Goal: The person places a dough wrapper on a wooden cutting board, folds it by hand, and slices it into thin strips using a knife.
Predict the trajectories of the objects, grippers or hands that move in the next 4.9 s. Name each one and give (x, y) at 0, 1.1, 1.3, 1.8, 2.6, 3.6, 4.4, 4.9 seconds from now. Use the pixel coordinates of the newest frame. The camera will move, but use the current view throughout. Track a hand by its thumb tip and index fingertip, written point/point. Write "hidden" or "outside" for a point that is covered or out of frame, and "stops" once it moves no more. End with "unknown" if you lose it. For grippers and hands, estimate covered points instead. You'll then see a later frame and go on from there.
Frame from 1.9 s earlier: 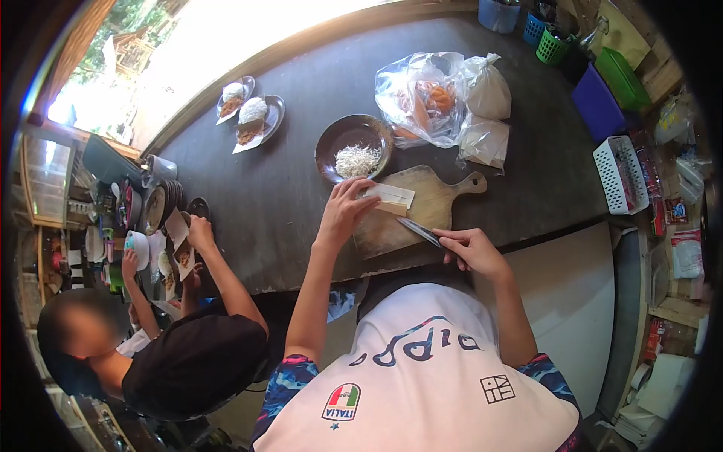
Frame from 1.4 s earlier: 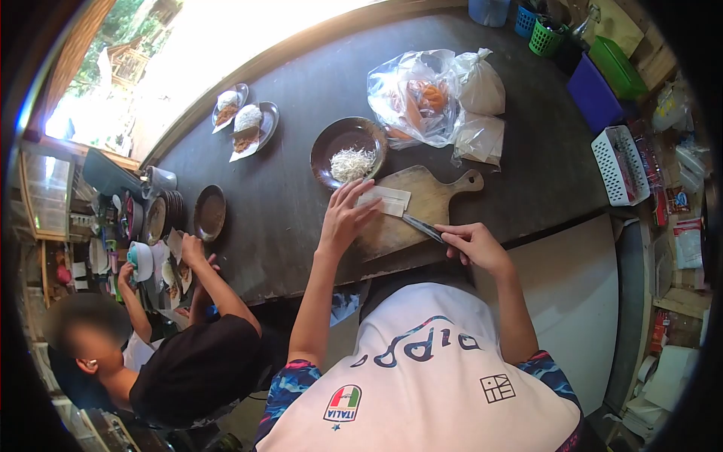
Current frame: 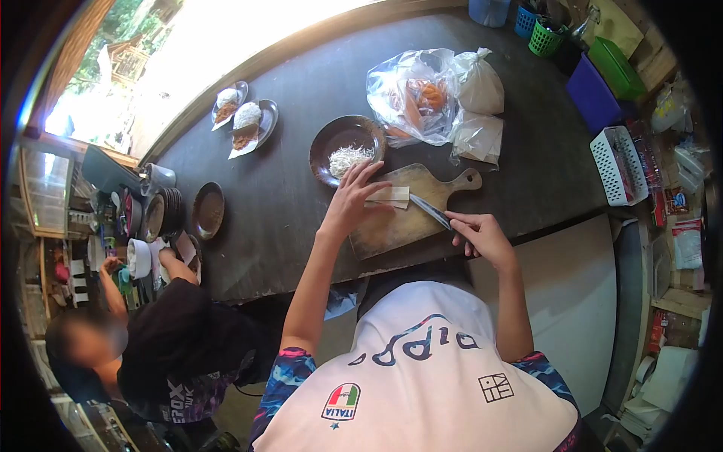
small kitchen knife: (436, 214) (437, 206) (436, 214) (430, 225) (420, 214) (397, 232) (401, 231) (403, 230)
single dough wrapper strip: hidden hidden hidden hidden (358, 199) (364, 227) (373, 226) (375, 224)
left hand: (390, 207)/(391, 186) (388, 204)/(386, 193) (389, 201)/(386, 193) (392, 200)/(396, 192) (352, 209)/(354, 204) (362, 235)/(360, 225) (371, 238)/(377, 221) (381, 235)/(382, 220)
right hand: (452, 223)/(446, 214) (453, 219)/(449, 207) (452, 224)/(448, 212) (443, 235)/(437, 222) (435, 228)/(430, 212) (412, 249)/(401, 231) (415, 249)/(404, 231) (417, 250)/(407, 231)

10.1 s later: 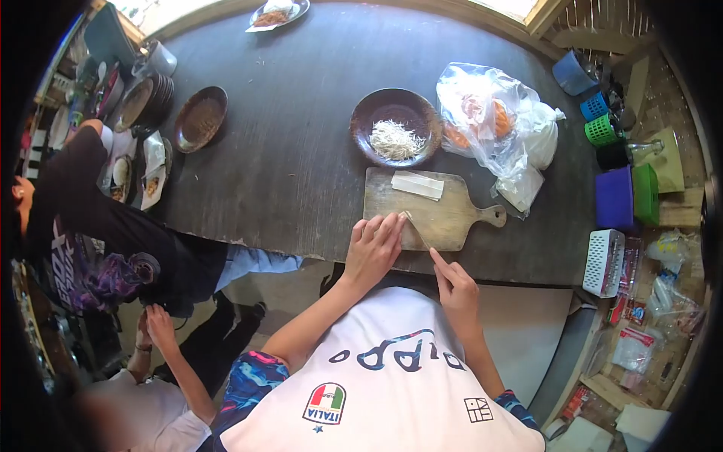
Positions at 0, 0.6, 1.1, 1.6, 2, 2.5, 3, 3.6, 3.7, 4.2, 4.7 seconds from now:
small kitchen knife: (427, 243) (421, 236) (426, 240) (417, 232) (425, 242) (423, 239) (419, 234) (418, 236) (419, 236) (418, 235) (421, 240)
right hand: (435, 270)/(432, 248) (429, 261)/(425, 239) (432, 264)/(429, 242) (426, 258)/(421, 235) (433, 267)/(430, 245) (431, 264)/(428, 242) stops

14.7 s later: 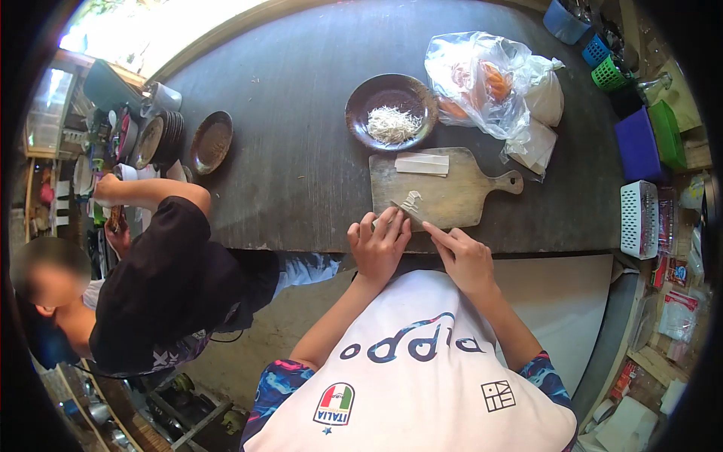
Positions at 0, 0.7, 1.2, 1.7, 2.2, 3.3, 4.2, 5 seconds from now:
small kitchen knife: (419, 221) (433, 230) (424, 225) (414, 219) (409, 216) (411, 219) (422, 224) (414, 222)
right hand: (435, 242)/(425, 222) (447, 250)/(437, 230) (440, 248)/(430, 228) (429, 241)/(418, 221) (426, 238)/(415, 218) (427, 240)/(416, 221) (436, 244)/(426, 225) (431, 242)/(420, 223)

